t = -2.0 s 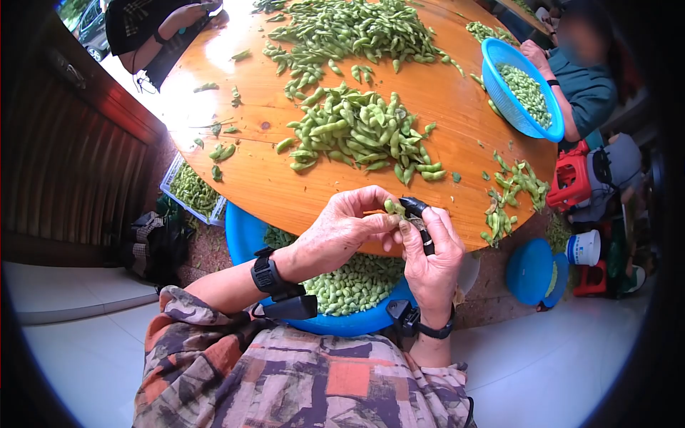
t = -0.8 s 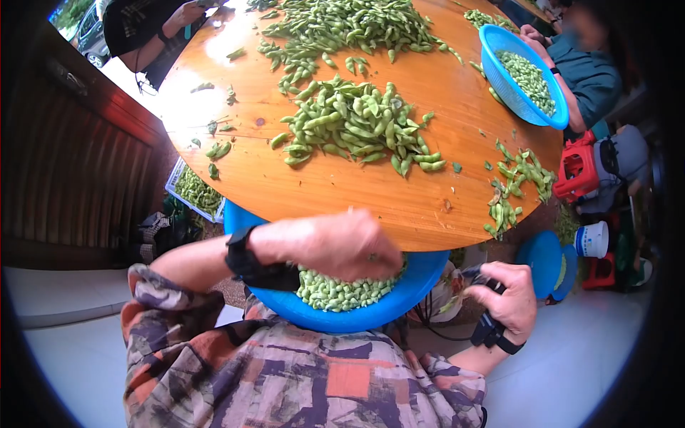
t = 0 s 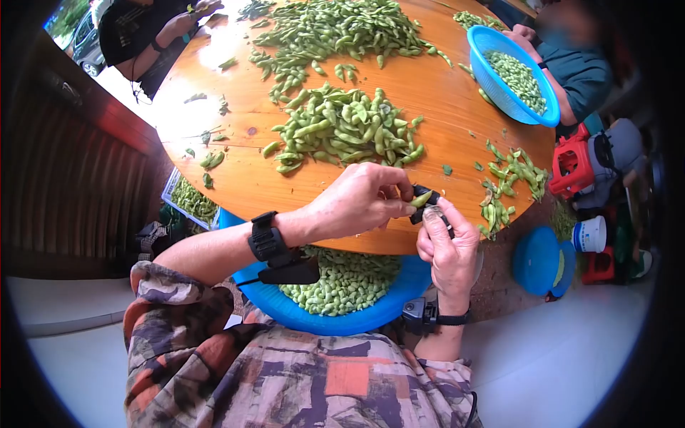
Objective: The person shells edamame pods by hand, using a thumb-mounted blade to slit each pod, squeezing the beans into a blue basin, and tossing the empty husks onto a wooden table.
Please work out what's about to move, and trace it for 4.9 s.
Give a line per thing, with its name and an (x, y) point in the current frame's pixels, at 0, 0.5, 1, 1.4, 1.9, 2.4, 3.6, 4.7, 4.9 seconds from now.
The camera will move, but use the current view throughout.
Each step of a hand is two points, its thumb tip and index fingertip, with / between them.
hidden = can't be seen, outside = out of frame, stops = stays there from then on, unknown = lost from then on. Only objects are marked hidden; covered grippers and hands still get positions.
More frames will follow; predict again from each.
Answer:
green edamame pod: (421, 200) (398, 223) (390, 215) (384, 214) (446, 277) hidden hidden hidden hidden
green edamame pod: (414, 153) (414, 153) (414, 153) (414, 153) (414, 153) hidden (391, 213) (395, 215) (459, 276)
left hand: (410, 212)/(401, 208) (386, 228)/(380, 233) (387, 219)/(380, 237) (389, 212)/(394, 223) (370, 293)/(381, 294) (411, 161)/(410, 155) (388, 210)/(392, 201) (382, 221)/(394, 222) (373, 298)/(385, 298)
right hand: (429, 212)/(424, 196) (411, 223)/(398, 211) (400, 226)/(395, 219) (396, 225)/(396, 212) (463, 278)/(454, 267) (462, 245)/(459, 230) (404, 216)/(392, 212) (407, 223)/(404, 217) (474, 281)/(470, 273)

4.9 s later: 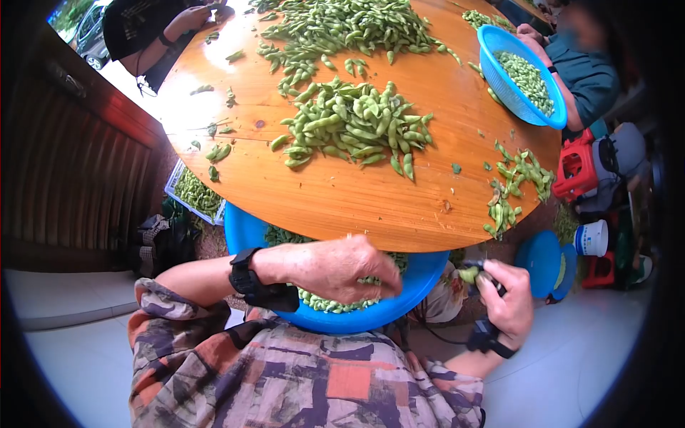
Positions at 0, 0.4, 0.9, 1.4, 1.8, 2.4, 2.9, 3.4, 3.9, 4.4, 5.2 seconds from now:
green edamame pod: (408, 165) (411, 182) (414, 205) (409, 228) (406, 215) (390, 212) (392, 225) hidden hidden hidden hidden
green edamame pod: (396, 164) (396, 164) (396, 164) (396, 164) (396, 164) (396, 164) (396, 164) (401, 182) (406, 204) (401, 223) (424, 268)
left hand: (382, 296)/(394, 296) (401, 157)/(417, 156) (403, 214)/(402, 205) (392, 230)/(398, 228) (403, 219)/(397, 223) (391, 222)/(401, 221) (384, 232)/(393, 230) (387, 160)/(400, 158) (396, 211)/(395, 203) (388, 225)/(384, 212) (381, 273)/(397, 257)
right hand: (482, 281)/(478, 272) (483, 249)/(481, 231) (421, 217)/(417, 198) (419, 233)/(408, 217) (411, 227)/(409, 216) (400, 228)/(403, 215) (407, 232)/(404, 224) (486, 253)/(484, 235) (410, 216)/(404, 201) (411, 226)/(401, 215) (437, 272)/(435, 260)

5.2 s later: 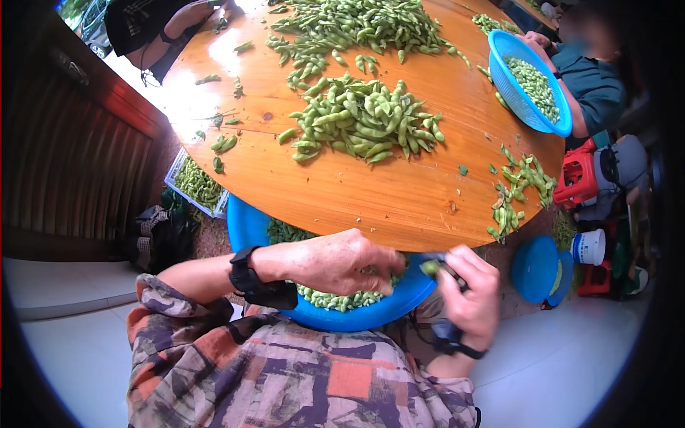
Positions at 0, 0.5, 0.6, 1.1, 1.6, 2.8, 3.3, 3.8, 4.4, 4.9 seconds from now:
green edamame pod: (379, 157) (396, 172) (400, 175) (397, 207) (387, 223) hidden hidden hidden hidden hidden
green edamame pod: hidden hidden hidden hidden hidden hidden (396, 187) (385, 194) (370, 205) (359, 207)
left hand: (388, 272)/(403, 256) (377, 158)/(382, 149) (396, 178)/(398, 167) (388, 207)/(379, 203) (393, 224)/(376, 235) (371, 156)/(374, 146) (383, 198)/(381, 185) (367, 209)/(369, 202) (381, 225)/(385, 208) (358, 211)/(380, 196)
right hand: (442, 272)/(441, 260) (453, 229)/(450, 210) (432, 216)/(429, 199) (405, 221)/(397, 206) (396, 233)/(392, 222) (468, 258)/(463, 241) (410, 204)/(399, 193) (392, 207)/(381, 194) (383, 222)/(374, 211) (370, 222)/(369, 206)

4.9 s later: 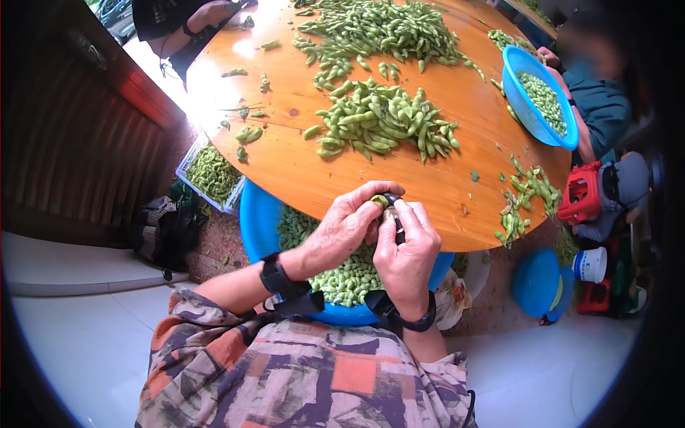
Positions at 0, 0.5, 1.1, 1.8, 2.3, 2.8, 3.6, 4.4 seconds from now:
green edamame pod: (380, 201) (457, 251) hidden hidden hidden hidden hidden hidden
green edamame pod: (312, 131) (312, 131) (346, 161) (387, 200) (385, 201) (389, 214) hidden hidden
green edamame pod: (329, 152) (329, 152) (329, 152) (329, 152) (329, 152) (329, 152) hidden (383, 184)
left hand: (379, 205)/(399, 193) (373, 296)/(386, 290) (330, 146)/(334, 138) (382, 206)/(381, 209) (378, 200)/(377, 207) (383, 212)/(380, 218) (324, 153)/(327, 141) (369, 192)/(369, 178)
right hand: (390, 216)/(390, 201) (465, 252)/(456, 244) (425, 231)/(416, 214) (395, 211)/(386, 195) (393, 206)/(384, 194) (397, 216)/(395, 203) (453, 241)/(446, 225) (385, 191)/(376, 183)

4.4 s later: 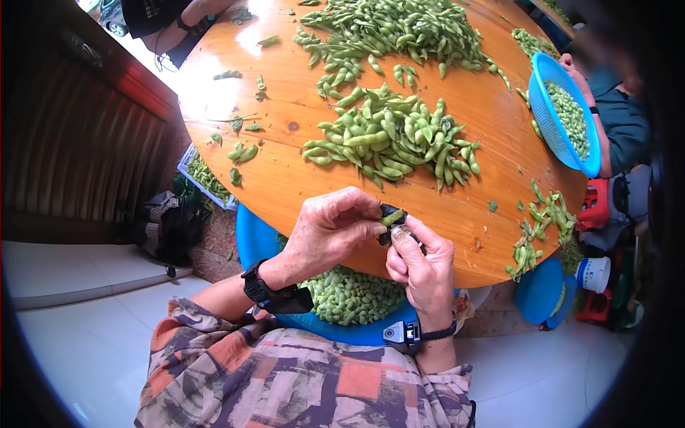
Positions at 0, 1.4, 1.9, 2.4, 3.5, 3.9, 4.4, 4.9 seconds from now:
green edamame pod: hidden hidden (401, 221) (406, 235) hidden hidden hidden hidden
green edamame pod: hidden hidden hidden hidden hidden (420, 228) (414, 250) (382, 280)
left hand: (377, 231)/(377, 216) (356, 178)/(368, 164) (388, 234)/(381, 229) (396, 236)/(394, 243) (384, 174)/(388, 165) (413, 232)/(409, 223) (402, 253)/(398, 233) (367, 280)/(382, 268)
right hand: (395, 233)/(385, 220) (509, 302)/(507, 289) (412, 239)/(403, 221) (413, 244)/(405, 231) (495, 287)/(490, 267) (435, 243)/(425, 225) (421, 255)/(411, 247) (399, 282)/(400, 268)

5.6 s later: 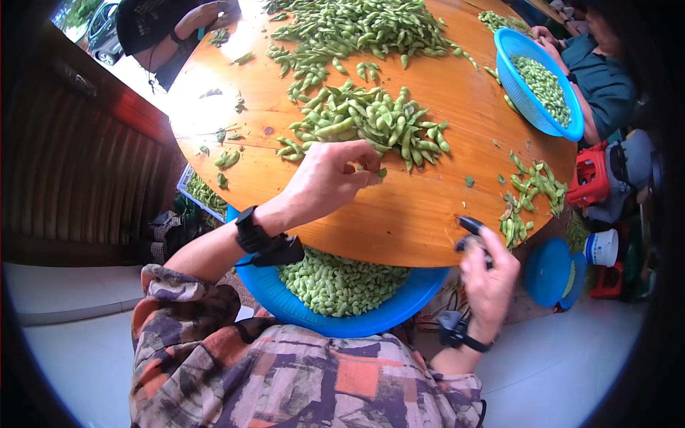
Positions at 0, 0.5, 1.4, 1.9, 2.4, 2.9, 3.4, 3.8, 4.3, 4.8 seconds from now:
green edamame pod: (380, 173) (381, 220) (311, 284) (340, 266) hidden hidden hidden hidden hidden hidden
green edamame pod: hidden (292, 157) (292, 157) (292, 157) (334, 188) (376, 219) (375, 230) (377, 237) (379, 225) (375, 248)
left hand: (378, 181)/(372, 171) (376, 225)/(372, 226) (318, 286)/(308, 282) (335, 273)/(333, 269) (285, 144)/(294, 132) (361, 229)/(365, 224) (352, 235)/(353, 228) (360, 241)/(361, 242) (363, 235)/(359, 227) (354, 247)/(362, 235)
right hand: (472, 245)/(466, 230) (387, 227)/(381, 216) (369, 275)/(369, 265) (345, 271)/(348, 256) (505, 268)/(503, 254) (376, 235)/(371, 220) (382, 238)/(376, 226) (385, 243)/(377, 234) (384, 236)/(374, 223) (386, 248)/(375, 240)

